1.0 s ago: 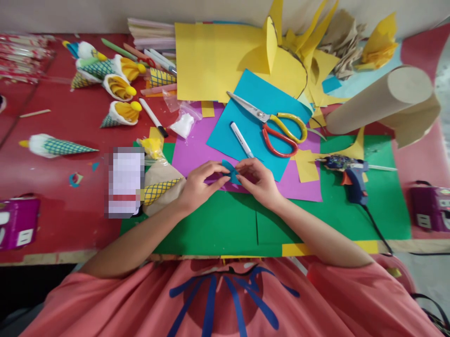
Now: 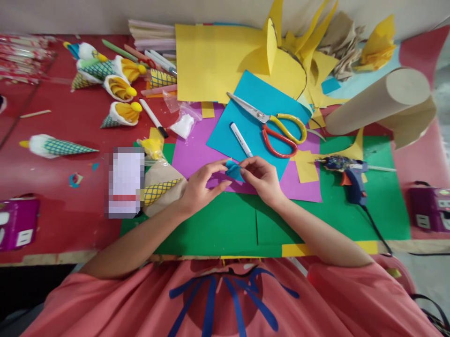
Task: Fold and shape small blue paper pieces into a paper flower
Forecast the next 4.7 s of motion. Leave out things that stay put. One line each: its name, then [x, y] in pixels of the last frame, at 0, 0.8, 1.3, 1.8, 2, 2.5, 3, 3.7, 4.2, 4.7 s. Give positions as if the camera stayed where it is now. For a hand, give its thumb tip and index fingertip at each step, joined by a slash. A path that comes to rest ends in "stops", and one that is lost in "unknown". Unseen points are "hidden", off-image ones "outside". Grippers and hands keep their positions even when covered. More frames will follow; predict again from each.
small folded blue paper piece: [234, 171] [233, 175] [231, 173] [229, 176] [229, 177] [233, 176] [233, 177] [231, 180] [231, 176] [228, 178]
left hand: [229, 183]/[227, 168] [226, 181]/[231, 176] [226, 181]/[231, 177] [225, 182]/[229, 181] [225, 183]/[228, 182] [226, 182]/[229, 181] [226, 182]/[232, 180] [227, 180]/[226, 179] [223, 178]/[223, 175] [224, 177]/[223, 175]
right hand: [239, 169]/[241, 168] [237, 177]/[234, 179] [238, 177]/[235, 179] [236, 181]/[232, 181] [235, 182]/[231, 183] [234, 181]/[233, 180] [236, 180]/[230, 175] [236, 181]/[226, 177] [235, 178]/[234, 172] [236, 182]/[229, 181]

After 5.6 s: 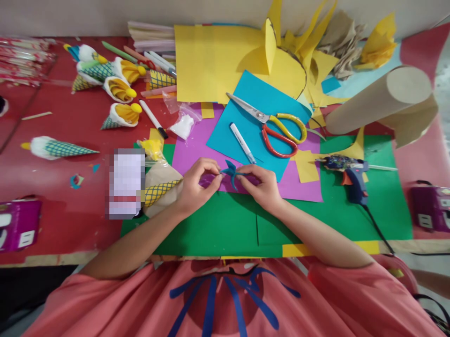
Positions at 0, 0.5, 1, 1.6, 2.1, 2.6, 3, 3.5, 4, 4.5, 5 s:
left hand: [223, 177]/[220, 174] [232, 190]/[228, 183] [229, 185]/[226, 179] [230, 185]/[223, 157] [224, 174]/[220, 164] [225, 175]/[220, 162] [224, 176]/[217, 158] [224, 177]/[218, 168] [225, 176]/[221, 173] [230, 184]/[224, 175] [222, 172]/[217, 161]
right hand: [238, 176]/[234, 177] [237, 178]/[233, 180] [234, 184]/[231, 184] [234, 180]/[231, 179] [243, 188]/[231, 176] [237, 190]/[231, 178] [240, 187]/[232, 179] [240, 191]/[235, 181] [238, 184]/[234, 176] [235, 180]/[242, 173] [235, 179]/[233, 174]

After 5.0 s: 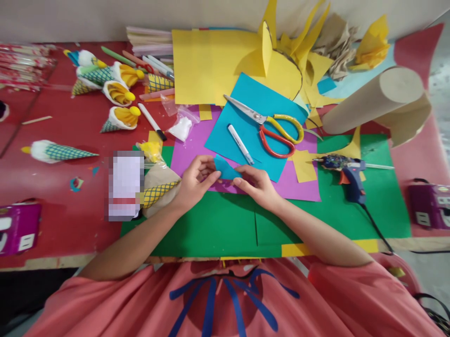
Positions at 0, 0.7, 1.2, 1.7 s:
small folded blue paper piece: [226, 169] [232, 177] [229, 172] [220, 183]
left hand: [220, 173]/[215, 162] [224, 183]/[235, 171] [226, 187]/[225, 160] [234, 205]/[231, 173]
right hand: [232, 180]/[231, 175] [227, 185]/[240, 188] [236, 180]/[235, 182] [229, 193]/[224, 191]

